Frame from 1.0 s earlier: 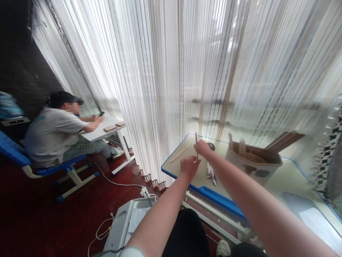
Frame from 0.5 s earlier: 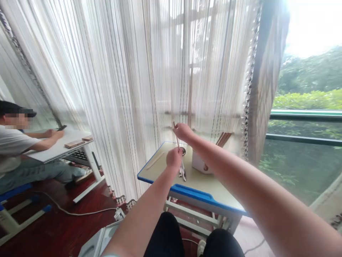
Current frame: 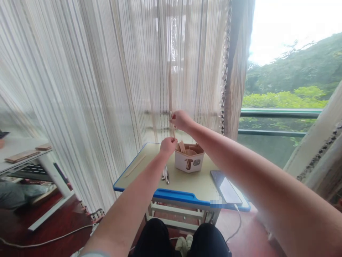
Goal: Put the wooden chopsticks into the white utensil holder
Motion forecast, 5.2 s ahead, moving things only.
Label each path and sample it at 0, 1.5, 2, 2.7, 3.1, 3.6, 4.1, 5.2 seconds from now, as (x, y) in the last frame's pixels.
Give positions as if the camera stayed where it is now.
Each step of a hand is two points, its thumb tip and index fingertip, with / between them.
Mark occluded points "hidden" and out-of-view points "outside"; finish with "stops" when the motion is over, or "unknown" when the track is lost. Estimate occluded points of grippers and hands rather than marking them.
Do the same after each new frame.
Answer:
light wooden chopstick: (173, 128) (180, 137) (178, 146) (178, 147) hidden hidden hidden hidden
light wooden chopstick: (135, 166) (135, 166) (135, 166) (135, 166) (135, 166) (144, 161) (149, 152) (175, 137)
left hand: (177, 141)/(177, 143) (174, 143)/(174, 143) (172, 144)/(172, 144) (164, 145)/(163, 143) (138, 165)/(136, 165) (139, 165)/(141, 165) (144, 161)/(145, 158) (175, 141)/(176, 139)
right hand: (171, 122)/(173, 124) (182, 125)/(181, 126) (177, 137)/(176, 138) (167, 126)/(167, 127) (146, 148)/(145, 147) (150, 159)/(151, 156) (152, 150)/(152, 148) (174, 125)/(174, 126)

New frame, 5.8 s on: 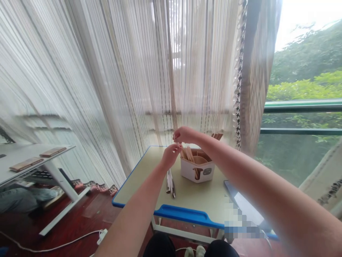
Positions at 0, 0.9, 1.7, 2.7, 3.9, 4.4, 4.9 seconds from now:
left hand: (181, 148)/(182, 148) (180, 150)/(181, 151) (182, 152)/(179, 149) (184, 152)/(184, 153) (197, 160)/(197, 150) (234, 190)/(234, 183) (225, 189)/(227, 184)
right hand: (176, 141)/(176, 141) (179, 145)/(178, 145) (196, 132)/(192, 130) (203, 146)/(199, 145) (230, 175)/(225, 172) (267, 201)/(262, 190) (268, 208)/(262, 200)

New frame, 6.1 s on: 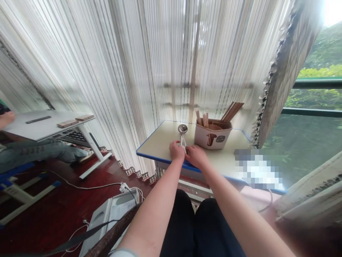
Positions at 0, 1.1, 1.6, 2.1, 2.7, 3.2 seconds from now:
slotted metal ladle: (183, 139) (178, 133) (173, 138) (177, 131) (203, 114) (204, 114)
left hand: (178, 147)/(180, 142) (171, 133)/(172, 133) (169, 133)/(169, 134) (173, 123)/(172, 123) (208, 110)/(206, 108) (205, 118)/(207, 116)
right hand: (184, 153)/(186, 147) (187, 146)/(186, 143) (186, 147)/(182, 146) (187, 148)/(186, 142) (217, 130)/(215, 127) (214, 101)/(214, 95)

